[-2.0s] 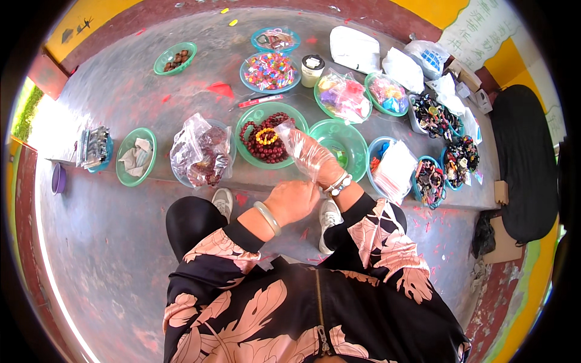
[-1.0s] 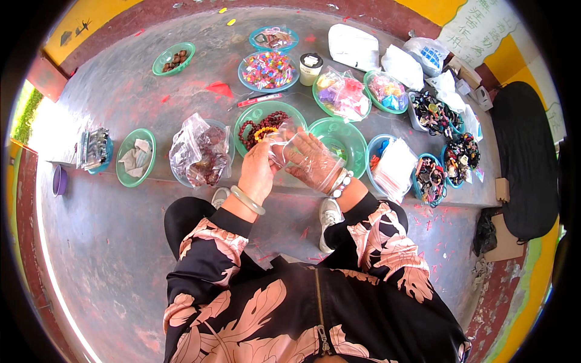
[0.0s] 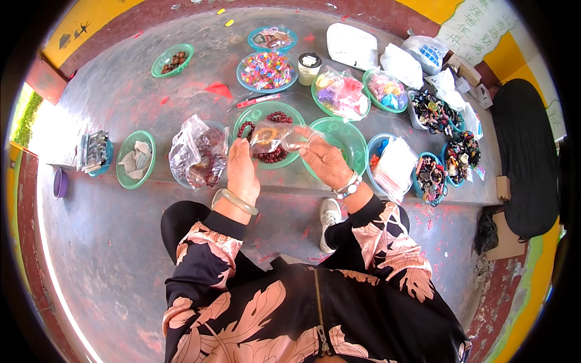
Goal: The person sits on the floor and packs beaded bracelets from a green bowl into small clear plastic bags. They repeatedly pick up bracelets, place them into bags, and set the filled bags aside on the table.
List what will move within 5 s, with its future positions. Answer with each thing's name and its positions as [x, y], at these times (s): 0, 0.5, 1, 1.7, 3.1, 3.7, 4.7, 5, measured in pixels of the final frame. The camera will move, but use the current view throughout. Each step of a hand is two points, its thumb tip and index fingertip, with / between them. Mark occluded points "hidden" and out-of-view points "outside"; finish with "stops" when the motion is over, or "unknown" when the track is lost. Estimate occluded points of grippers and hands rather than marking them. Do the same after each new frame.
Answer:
clear plastic zip bag: [280, 139] [293, 157] [288, 163] [252, 179] [266, 182] [286, 177] [280, 188] [285, 196]
yellow bead bracelet: [266, 135] [266, 135] [266, 135] [266, 135] [281, 127] [284, 146] hidden hidden
left hand: [242, 141]/[243, 137] [288, 173]/[283, 161] [280, 168]/[274, 169] [243, 170]/[240, 172] [258, 175]/[257, 177] [273, 159]/[271, 164] [277, 182]/[273, 188] [283, 194]/[277, 196]
right hand: [301, 155]/[292, 143] [299, 187]/[288, 177] [292, 199]/[288, 195] [285, 148]/[281, 143] [290, 116]/[286, 116] [296, 134]/[288, 135] [298, 130]/[299, 132] [282, 147]/[281, 146]

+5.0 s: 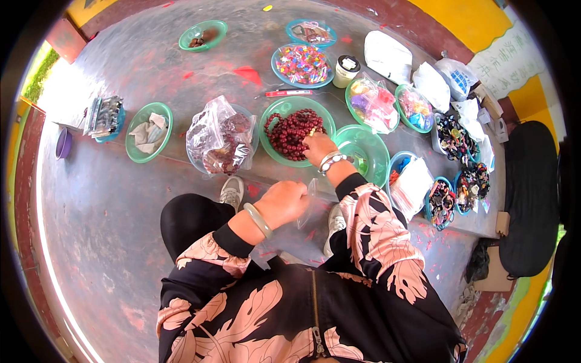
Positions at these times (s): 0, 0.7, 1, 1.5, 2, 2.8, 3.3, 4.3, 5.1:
clear plastic zip bag: [309, 200] [307, 192] [306, 180] [323, 173] [324, 176] [328, 153] [345, 143] [332, 150] [283, 143]
yellow bead bracelet: hidden hidden hidden hidden [319, 194] [318, 179] [329, 169] [326, 181] [279, 173]
dark red bead bracelet: hidden hidden [327, 132] [342, 164] [329, 176] [331, 160] [346, 149] [333, 155] [282, 148]
left hand: [307, 198]/[300, 198] [305, 188]/[297, 191] [305, 177]/[300, 183] [320, 169]/[320, 174] [322, 166]/[320, 173] [320, 129]/[325, 137] [322, 155]/[325, 155] [325, 164]/[329, 156] [268, 150]/[276, 146]
right hand: [308, 147]/[306, 146] [303, 138]/[303, 135] [334, 129]/[332, 124] [347, 165]/[345, 158] [336, 169]/[335, 166] [337, 153]/[326, 149] [364, 143]/[347, 137] [354, 142]/[336, 138] [317, 150]/[307, 145]

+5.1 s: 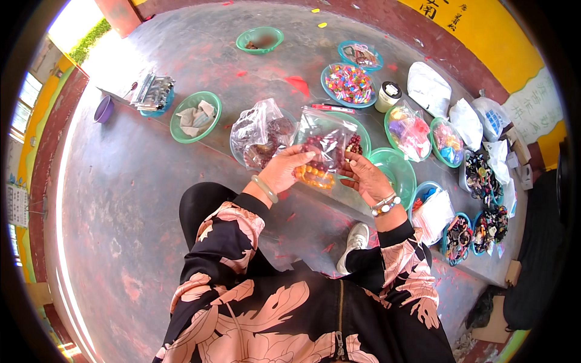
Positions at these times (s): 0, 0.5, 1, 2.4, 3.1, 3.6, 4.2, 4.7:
clear plastic zip bag: [322, 150] [260, 138] [273, 144] stops
yellow bead bracelet: [314, 176] [263, 142] [278, 151] stops
dark red bead bracelet: [321, 152] [255, 135] [268, 134] stops
clear plastic zip bag: hidden hidden hidden hidden hidden hidden [435, 209] [409, 185]
left hand: [308, 152]/[316, 150] [247, 133]/[249, 129] [265, 139]/[265, 137] [315, 141]/[309, 142] [350, 217]/[353, 207] [353, 216]/[355, 206] [353, 217]/[351, 209] [371, 187]/[383, 164]
right hand: [352, 161]/[344, 156] [352, 163]/[345, 160] [351, 165]/[344, 162] [368, 163]/[358, 167] [431, 217]/[433, 218] [428, 219]/[428, 220] [436, 211]/[435, 213] [406, 193]/[403, 195]

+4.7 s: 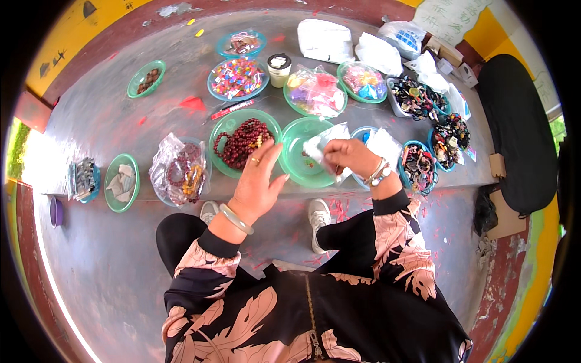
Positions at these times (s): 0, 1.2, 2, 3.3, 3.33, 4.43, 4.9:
clear plastic zip bag: [327, 148] [275, 169] [276, 139] [261, 155] [259, 156] [267, 185] [256, 196]
left hand: [282, 173]/[280, 146] [255, 158]/[247, 150] [263, 164]/[269, 163] [266, 170]/[257, 163] [264, 169]/[254, 160] [253, 183]/[256, 176] [243, 193]/[240, 196]
right hand: [327, 158]/[325, 161] [287, 166]/[288, 169] [276, 168]/[277, 163] [280, 161]/[279, 158] [279, 164]/[278, 160] [286, 181]/[280, 180] [269, 155]/[270, 151]

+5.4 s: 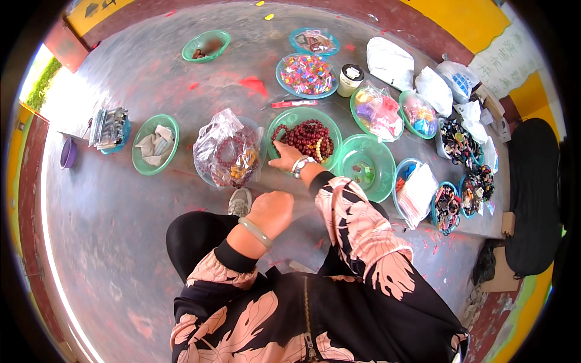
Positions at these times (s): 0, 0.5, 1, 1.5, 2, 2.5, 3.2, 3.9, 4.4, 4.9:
clear plastic zip bag: [301, 205] [293, 204] [306, 196] [322, 192] [319, 192] [316, 188] [291, 171] [303, 169] [320, 178] [323, 172]
dark red bead bracelet: [281, 135] [282, 144] [322, 154] [344, 177] [334, 184] [328, 183] [325, 182] [331, 178] [328, 174] [327, 170]
left hand: [285, 205]/[283, 207] [277, 203]/[274, 205] [290, 192]/[285, 196] [313, 182]/[308, 184] [315, 181]/[309, 182] [310, 179]/[305, 181] [309, 178]/[307, 178] [320, 175]/[323, 173] [312, 163]/[318, 161] [312, 164]/[315, 161]
right hand: [270, 163]/[276, 140] [280, 154]/[284, 150] [335, 151]/[330, 147] [362, 168]/[355, 165] [345, 182]/[340, 174] [340, 185]/[336, 178] [324, 186]/[322, 174] [326, 179]/[326, 163] [353, 154]/[350, 152] [344, 163]/[342, 160]

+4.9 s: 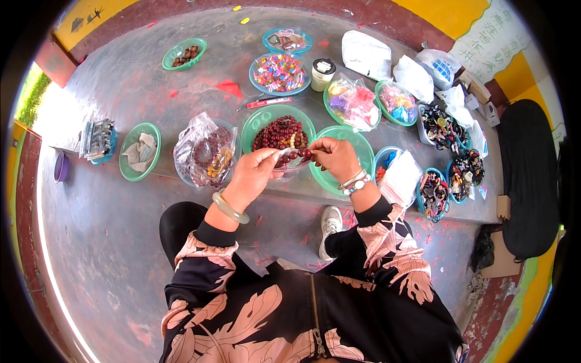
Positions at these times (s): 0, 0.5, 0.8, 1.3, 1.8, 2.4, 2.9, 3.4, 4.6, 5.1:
clear plastic zip bag: [290, 163] [292, 163] [291, 165] [284, 170] [278, 163] [240, 161] [229, 159] [241, 160] [299, 175] [296, 178]
dark red bead bracelet: [290, 160] [285, 169] [285, 171] [285, 177] [278, 169] [236, 168] [225, 168] [235, 167] hidden hidden
dark red bead bracelet: hidden hidden hidden hidden hidden hidden hidden [290, 142] [305, 171] [299, 174]
left hand: [276, 155]/[282, 153] [275, 155]/[278, 154] [275, 161]/[274, 160] [265, 168]/[264, 164] [260, 161]/[259, 163] [220, 160]/[216, 166] [207, 158]/[204, 164] [220, 156]/[216, 161] [283, 164]/[278, 169] [284, 166]/[279, 170]
right hand: [312, 153]/[311, 151] [318, 153]/[312, 148] [313, 161]/[307, 157] [299, 160]/[302, 161] [294, 153]/[295, 153] [269, 138]/[270, 144] [287, 157]/[285, 154] [292, 135]/[292, 134] [315, 173]/[307, 165] [302, 176]/[297, 165]

